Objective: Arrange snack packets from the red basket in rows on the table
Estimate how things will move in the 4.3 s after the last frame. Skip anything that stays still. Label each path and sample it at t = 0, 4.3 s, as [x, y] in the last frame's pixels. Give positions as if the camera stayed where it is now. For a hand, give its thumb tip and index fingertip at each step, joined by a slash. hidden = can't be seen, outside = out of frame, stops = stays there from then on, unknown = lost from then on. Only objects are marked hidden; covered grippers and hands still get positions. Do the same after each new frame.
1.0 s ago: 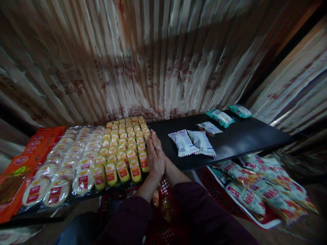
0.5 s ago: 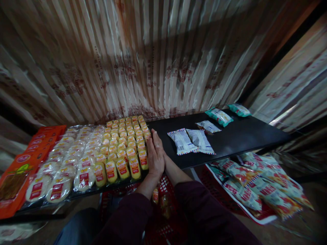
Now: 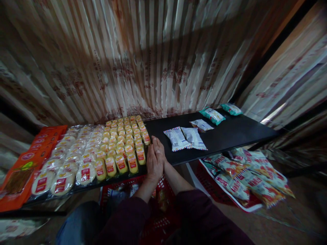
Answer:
yellow cake packet with red label: [153, 194] [139, 185]
left hand: [157, 152]/[153, 144] [140, 191]/[137, 186]

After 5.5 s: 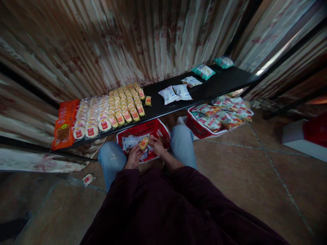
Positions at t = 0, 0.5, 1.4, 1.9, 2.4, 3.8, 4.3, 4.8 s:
yellow cake packet with red label: [144, 143] [143, 145] [140, 143] [138, 144] [138, 146] [137, 145] [140, 144] [141, 145]
right hand: [148, 141]/[150, 139] [147, 144]/[147, 143] [145, 148]/[144, 143] [146, 147]/[145, 143] [145, 148]/[144, 144] [144, 150]/[142, 146] [142, 152]/[141, 149] [144, 150]/[142, 144]

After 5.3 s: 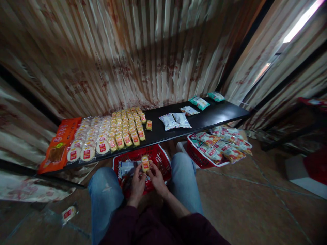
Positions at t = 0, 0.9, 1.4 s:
yellow cake packet with red label: [146, 163] [150, 136] [149, 126]
left hand: [146, 175]/[143, 164] [150, 145]/[149, 139] [151, 136]/[149, 130]
right hand: [147, 170]/[147, 163] [151, 140]/[151, 136] [151, 131]/[151, 129]

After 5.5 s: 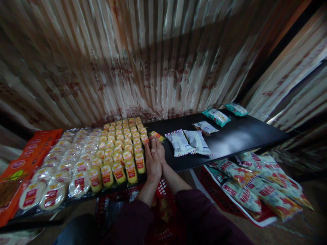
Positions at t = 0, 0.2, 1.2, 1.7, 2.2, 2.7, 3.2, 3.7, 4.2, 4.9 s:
yellow cake packet with red label: [157, 137] [157, 137] [157, 136] [155, 136] [157, 146] [160, 160] [163, 170] [163, 169] [162, 168] [158, 169]
left hand: [153, 150]/[150, 142] [151, 150]/[148, 144] [150, 150]/[148, 144] [153, 151]/[152, 146] [156, 153]/[157, 149] [161, 174]/[161, 165] [163, 183]/[162, 171] [165, 181]/[161, 171] [162, 184]/[160, 172] [160, 178]/[156, 172]
right hand: [153, 140]/[150, 138] [154, 136]/[149, 134] [153, 134]/[149, 131] [157, 141]/[155, 136] [159, 152]/[157, 147] [164, 173]/[160, 163] [175, 177]/[170, 165] [173, 178]/[170, 168] [169, 177]/[166, 168] [169, 181]/[164, 169]

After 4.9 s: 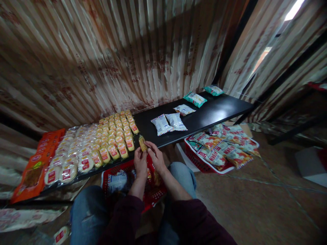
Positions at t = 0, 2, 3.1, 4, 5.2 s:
yellow cake packet with red label: [143, 144] [143, 143] [145, 143] [140, 134] [136, 131]
left hand: [145, 150]/[143, 147] [143, 150]/[142, 145] [144, 154]/[145, 147] [141, 144]/[141, 137] [143, 138]/[141, 133]
right hand: [149, 149]/[146, 143] [150, 147]/[148, 142] [149, 147]/[148, 143] [145, 140]/[143, 135] [141, 135]/[137, 130]

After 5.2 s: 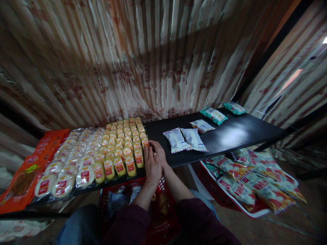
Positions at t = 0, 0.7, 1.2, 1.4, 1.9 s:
right hand: [151, 150]/[147, 143] [148, 141]/[146, 136] [150, 134]/[147, 132] [150, 129]/[147, 128] [146, 129]/[143, 126]

